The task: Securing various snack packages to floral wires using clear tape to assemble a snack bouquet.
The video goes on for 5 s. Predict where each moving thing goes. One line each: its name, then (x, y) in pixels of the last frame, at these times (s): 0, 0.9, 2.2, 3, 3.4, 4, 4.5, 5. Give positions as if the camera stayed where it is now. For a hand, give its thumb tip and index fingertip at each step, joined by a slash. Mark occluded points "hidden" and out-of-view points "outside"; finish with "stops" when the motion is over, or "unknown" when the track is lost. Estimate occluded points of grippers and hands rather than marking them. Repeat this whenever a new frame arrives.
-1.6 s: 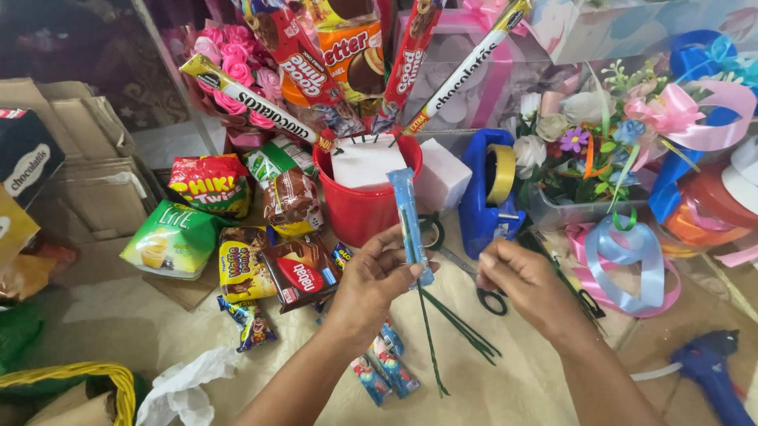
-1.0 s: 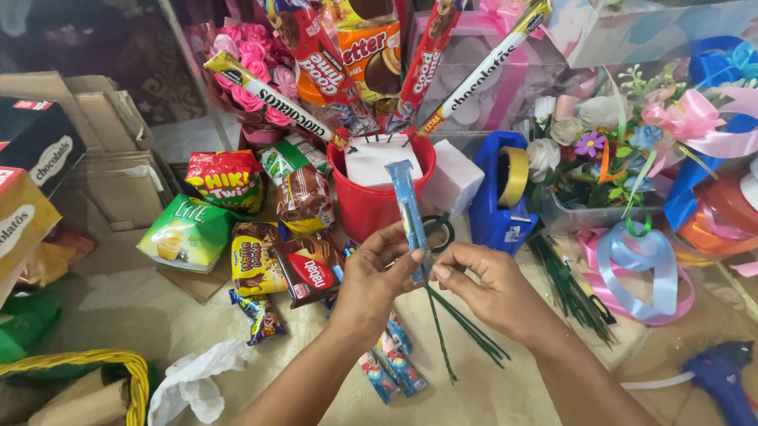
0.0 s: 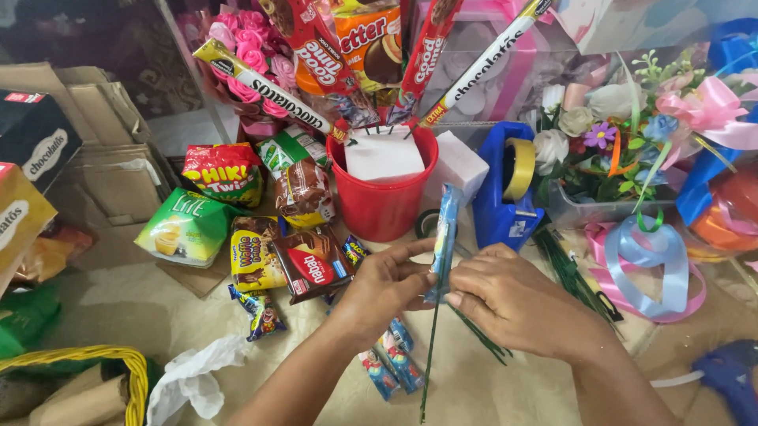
blue snack stick packet with green floral wire: (443, 245) (449, 248) (453, 235) (448, 223) (424, 205) (430, 216) stops
left hand: (435, 275)/(442, 244) (441, 280)/(448, 250) (445, 286)/(448, 234) (442, 283)/(444, 221) (429, 265)/(421, 203) (436, 275)/(430, 216) (433, 267)/(423, 215) (436, 270)/(430, 215)
right hand: (446, 297)/(467, 311) (444, 303)/(462, 308) (447, 291)/(465, 286) (458, 280)/(441, 296) (472, 246)/(468, 280) (454, 271)/(466, 287) (448, 269)/(463, 287) (451, 265)/(456, 288)

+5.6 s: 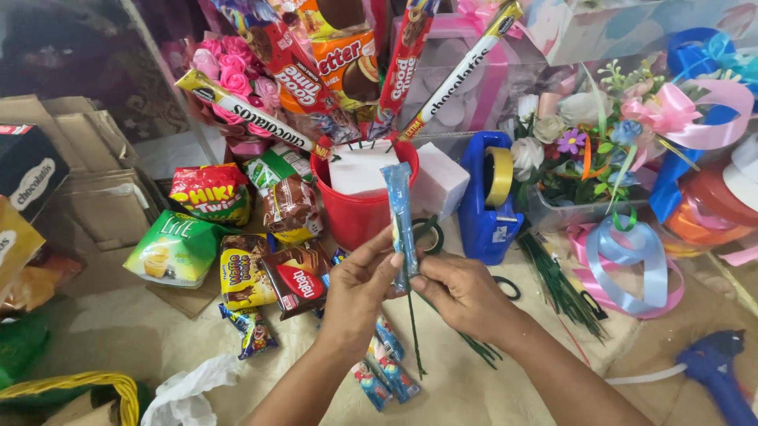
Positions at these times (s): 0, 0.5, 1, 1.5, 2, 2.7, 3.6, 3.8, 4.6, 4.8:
blue snack stick packet with green floral wire: (403, 230) (395, 226) (393, 225) (393, 224) (396, 226) (395, 226) (393, 225) (404, 226) (415, 238) (420, 246)
left hand: (401, 258)/(400, 225) (396, 252)/(394, 223) (394, 251)/(392, 223) (393, 249)/(392, 222) (396, 251)/(396, 224) (394, 250)/(393, 222) (387, 248)/(394, 221) (398, 255)/(410, 221) (404, 267)/(423, 234) (404, 278)/(426, 241)
right hand: (412, 280)/(428, 293) (517, 202)/(525, 226) (506, 202)/(511, 207) (510, 208)/(518, 230) (504, 228)/(503, 243) (504, 228)/(509, 248) (511, 242)/(512, 249) (498, 242)/(510, 258) (441, 269)/(436, 277) (435, 270)/(433, 277)

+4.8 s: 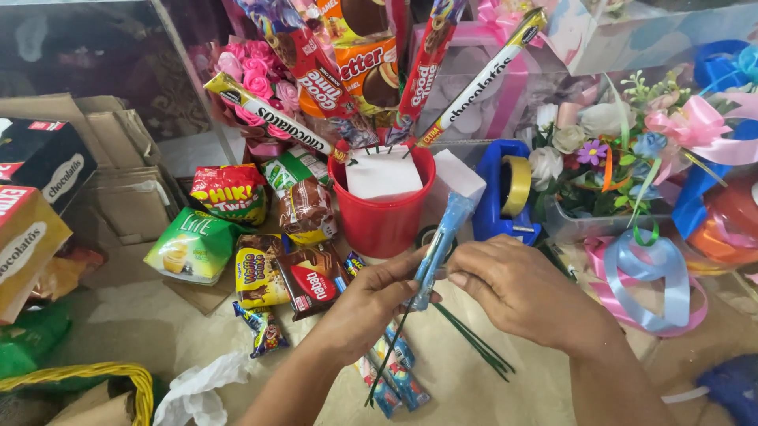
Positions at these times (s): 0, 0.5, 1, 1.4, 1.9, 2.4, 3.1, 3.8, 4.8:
blue snack stick packet with green floral wire: (437, 253) (443, 263) (439, 260) (439, 260) (436, 265) (434, 257) (435, 263) (447, 248) (436, 224)
left hand: (420, 285)/(443, 248) (420, 290)/(446, 252) (416, 292)/(443, 260) (417, 290)/(442, 258) (423, 294)/(438, 245) (423, 296)/(414, 227) (419, 299)/(413, 221) (418, 273)/(416, 223) (414, 254)/(416, 230)
right hand: (452, 279)/(449, 285) (446, 289)/(440, 292) (449, 273)/(433, 280) (445, 272)/(433, 275) (436, 269)/(428, 268) (426, 278)/(421, 256) (420, 280)/(430, 252) (457, 261)/(445, 218) (405, 266)/(418, 283)

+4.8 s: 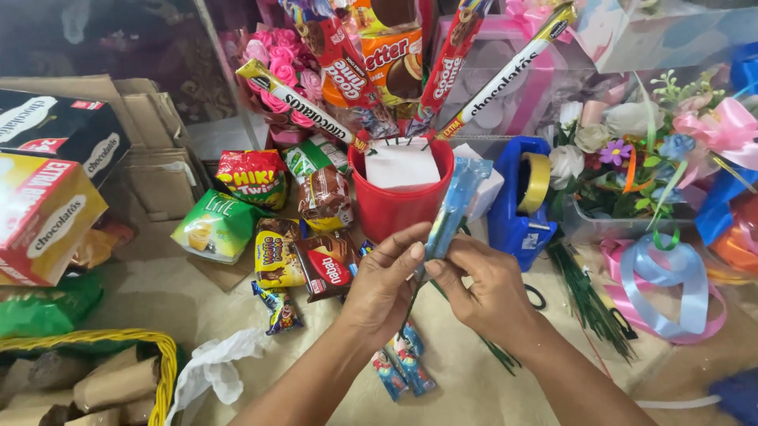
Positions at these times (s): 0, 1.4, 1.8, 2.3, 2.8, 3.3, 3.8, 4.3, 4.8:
blue snack stick packet with green floral wire: (451, 215) (405, 241) (371, 265) (389, 260) (455, 53) (413, 32) (440, 43) (496, 42) (397, 135)
left hand: (428, 243)/(431, 221) (462, 266)/(449, 243) (400, 273)/(401, 252) (412, 290)/(412, 249) (380, 212)/(385, 168) (323, 196)/(330, 155) (398, 220)/(402, 206) (405, 223)/(409, 214) (427, 222)/(424, 207)
right hand: (420, 253)/(431, 271) (437, 279)/(462, 278) (443, 324)/(420, 305) (435, 329)/(431, 338) (427, 142)/(423, 162) (400, 112)/(394, 128) (409, 144)/(394, 161) (440, 149)/(420, 167) (424, 234)/(412, 245)

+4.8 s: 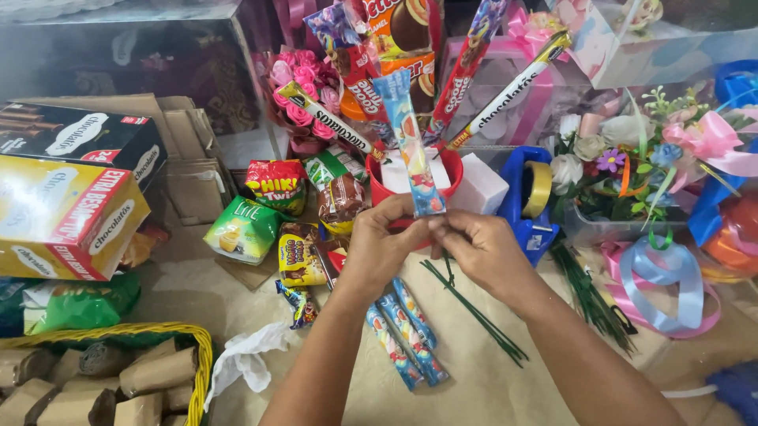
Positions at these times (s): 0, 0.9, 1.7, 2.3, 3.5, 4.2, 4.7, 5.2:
blue snack stick packet with green floral wire: (412, 144) (414, 140) (414, 178) (365, 233) (356, 242) (379, 229) (376, 240) (396, 224)
left hand: (439, 221)/(436, 208) (472, 242)/(474, 232) (456, 270)/(441, 259) (449, 325)/(439, 303) (432, 324)/(434, 313) (432, 326)/(438, 318) (437, 336)/(428, 332) (440, 332)/(440, 319)
right hand: (436, 231)/(426, 241) (465, 277)/(466, 290) (461, 318)/(466, 337) (463, 350)/(470, 367) (451, 353)/(460, 374) (445, 358)/(455, 380) (444, 354)/(457, 382) (439, 356)/(442, 370)

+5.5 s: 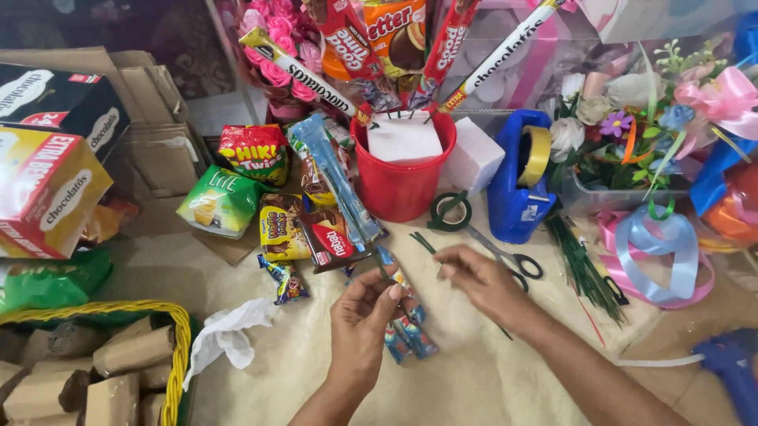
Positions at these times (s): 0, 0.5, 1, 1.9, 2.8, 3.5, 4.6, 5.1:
blue snack stick packet with green floral wire: (339, 181) (350, 180) (371, 184) (418, 197) (433, 211) (433, 212) (428, 213) (420, 206)
roll of dark green floral tape: (450, 212) (443, 216) (445, 233) stops
left hand: (397, 288)/(396, 269) (398, 289)/(399, 271) (410, 294)/(409, 276) (402, 296)/(406, 271) (394, 283)/(396, 279) (404, 288)/(401, 289) (398, 288)/(405, 289) (393, 286)/(390, 264)
right hand: (445, 269)/(434, 261) (456, 215)/(458, 205) (483, 233)/(492, 240) (426, 277)/(412, 284) (415, 291)/(410, 280) (415, 285)/(415, 289) (411, 291)/(411, 288) (405, 293)/(398, 285)

